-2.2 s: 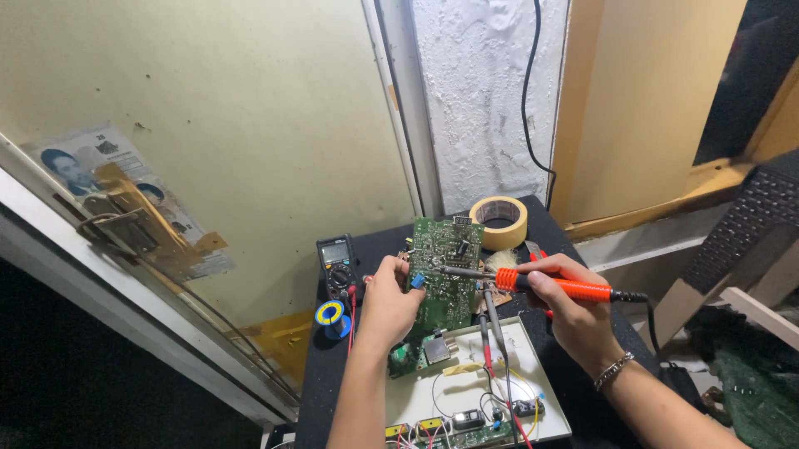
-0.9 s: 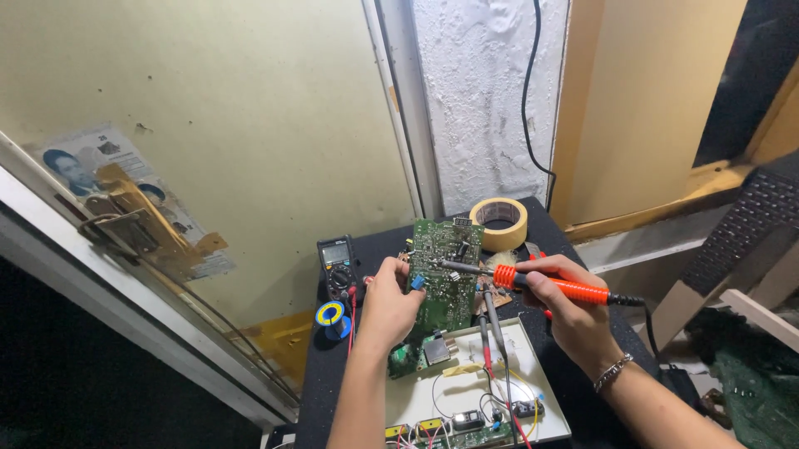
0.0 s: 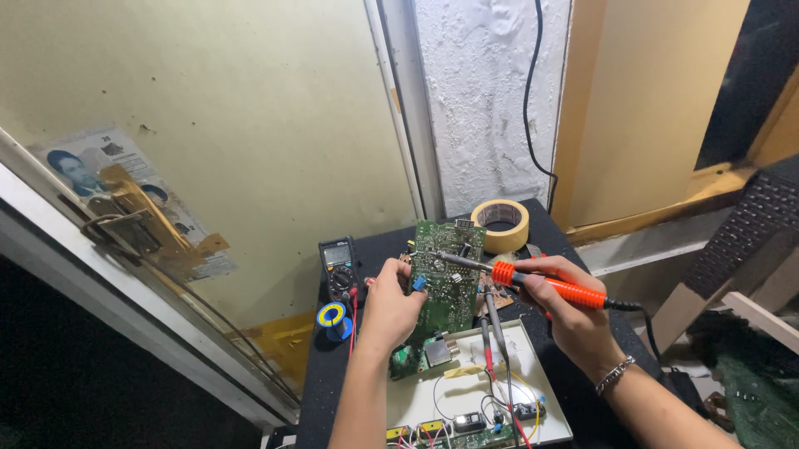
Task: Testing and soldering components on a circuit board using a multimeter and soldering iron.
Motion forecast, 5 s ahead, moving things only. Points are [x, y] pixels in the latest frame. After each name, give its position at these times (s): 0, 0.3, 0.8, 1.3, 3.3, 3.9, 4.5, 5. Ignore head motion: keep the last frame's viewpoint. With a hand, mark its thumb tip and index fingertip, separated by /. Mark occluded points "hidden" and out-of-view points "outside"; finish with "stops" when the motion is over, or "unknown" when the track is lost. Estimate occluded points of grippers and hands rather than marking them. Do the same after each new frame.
orange soldering iron: [528, 279] [520, 280] [521, 282] [521, 281] [560, 355] hidden hidden hidden
green circuit board: [446, 276] [446, 276] [446, 276] [447, 276] hidden [518, 359] [415, 266] [415, 266]
red multimeter probe: [487, 347] [487, 347] [487, 347] [487, 347] [487, 347] [487, 347] [487, 347] [486, 410]
gray multimeter probe with black lead: [494, 322] [494, 322] [494, 322] [494, 322] [494, 322] [494, 322] [494, 322] [448, 328]
right hand: [527, 276]/[516, 263] [516, 280]/[505, 263] [518, 282]/[507, 265] [517, 281]/[506, 264] [588, 357]/[578, 366] outside outside/[566, 420] [492, 386]/[477, 386]

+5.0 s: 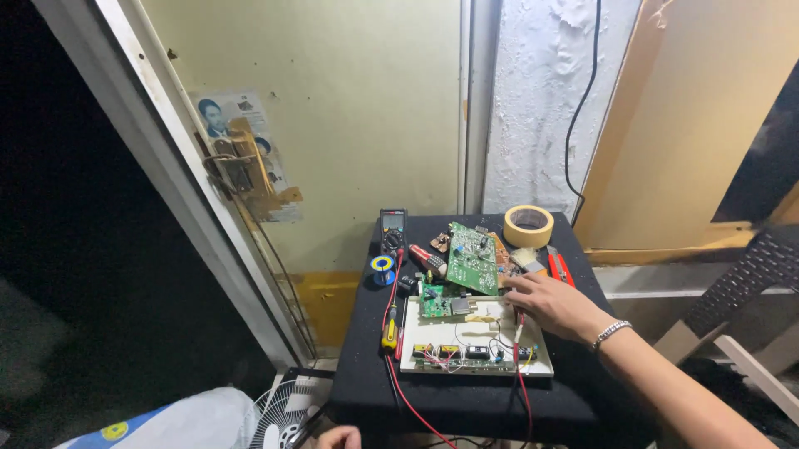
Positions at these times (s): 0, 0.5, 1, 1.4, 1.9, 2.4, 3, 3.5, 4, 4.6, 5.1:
red multimeter probe: [519, 314] [500, 257] [537, 199] [567, 180] [516, 178] [513, 179] [515, 179] [516, 177] [487, 190] stops
gray multimeter probe with black lead: [501, 244] [460, 243] [403, 195] [398, 181] [430, 190] stops
left hand: [377, 396]/[380, 397] [466, 259]/[472, 218] [420, 194]/[421, 194] [406, 172]/[407, 170] [455, 177]/[452, 176] [461, 178]/[460, 179] [461, 179]/[460, 182] [460, 177]/[460, 180] [456, 177]/[455, 179] stops
right hand: [522, 305]/[510, 302] [503, 236]/[486, 225] [542, 185]/[540, 174] [543, 166]/[543, 170] [485, 182]/[483, 180] [488, 185]/[484, 190] [490, 184]/[486, 187] [492, 177]/[486, 174] [478, 196]/[471, 184] stops

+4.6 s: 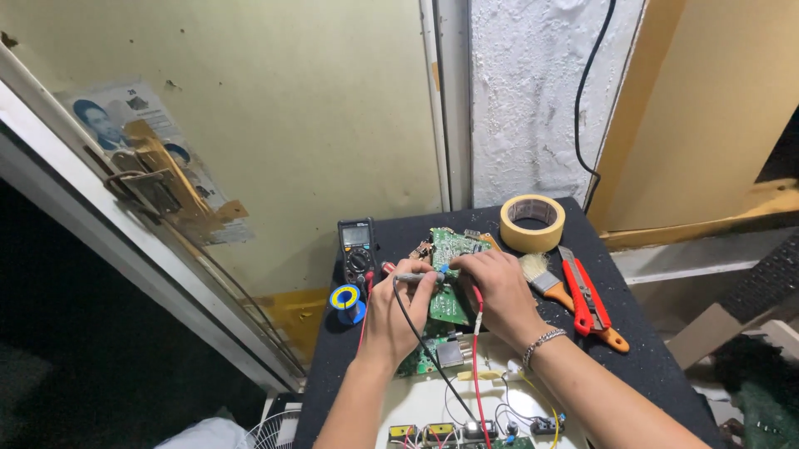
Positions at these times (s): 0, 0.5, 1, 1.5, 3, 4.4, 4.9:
red multimeter probe: [473, 288] [473, 285] [471, 284] [466, 292] [535, 276] [499, 281] [504, 270]
left hand: [433, 274]/[433, 275] [430, 274]/[431, 274] [431, 274]/[431, 274] [434, 275]/[432, 273] [437, 276]/[436, 275] [424, 268]/[425, 263] [417, 269]/[423, 257]
right hand: [462, 282]/[452, 270] [461, 281]/[454, 267] [458, 279]/[453, 262] [457, 281]/[450, 266] [532, 270]/[529, 271] [470, 275]/[466, 266] [489, 261]/[487, 253]

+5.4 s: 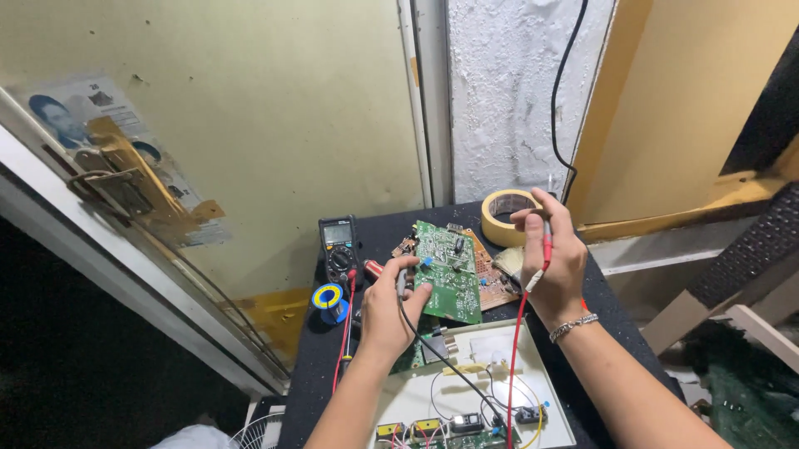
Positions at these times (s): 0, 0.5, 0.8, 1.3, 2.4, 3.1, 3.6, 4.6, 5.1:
green circuit board: [446, 272] [397, 222] [436, 238] [484, 232] [501, 248] [505, 244] [500, 244] stops
red multimeter probe: [547, 237] [583, 227] [496, 251] [533, 235] [551, 238] [542, 248] [536, 251] stops
gray multimeter probe with black lead: [402, 281] [344, 263] [377, 265] [397, 279] [418, 281] [460, 295] stops
left hand: [426, 288]/[417, 263] [368, 255]/[348, 238] [401, 266]/[385, 245] [414, 268]/[415, 258] [441, 272]/[440, 246] [478, 282]/[486, 257] [474, 284]/[482, 257] stops
right hand: [537, 214]/[533, 191] [571, 202]/[568, 182] [476, 246]/[473, 231] [512, 238]/[512, 217] [536, 215]/[523, 205] [521, 242]/[512, 249] [513, 243]/[508, 253] stops

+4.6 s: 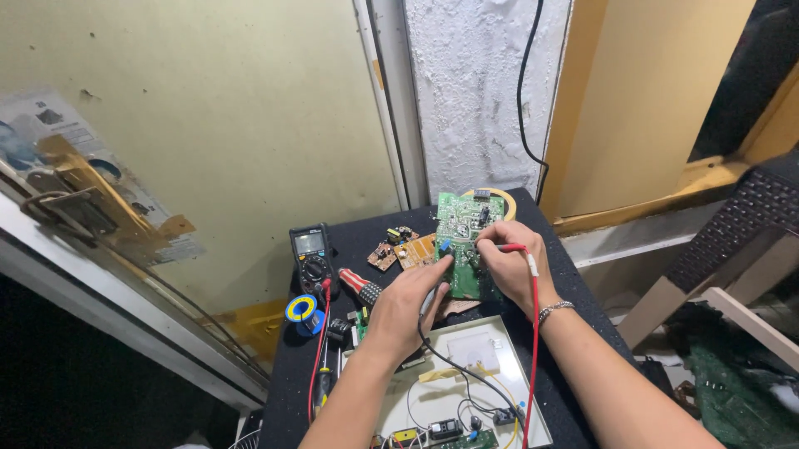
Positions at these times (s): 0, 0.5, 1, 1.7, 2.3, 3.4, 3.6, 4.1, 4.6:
left hand: [444, 285]/[452, 257] [445, 286]/[450, 258] [444, 285]/[450, 257] [445, 287]/[451, 259] [446, 287]/[452, 259] [449, 289]/[456, 262] [453, 295]/[462, 271] stops

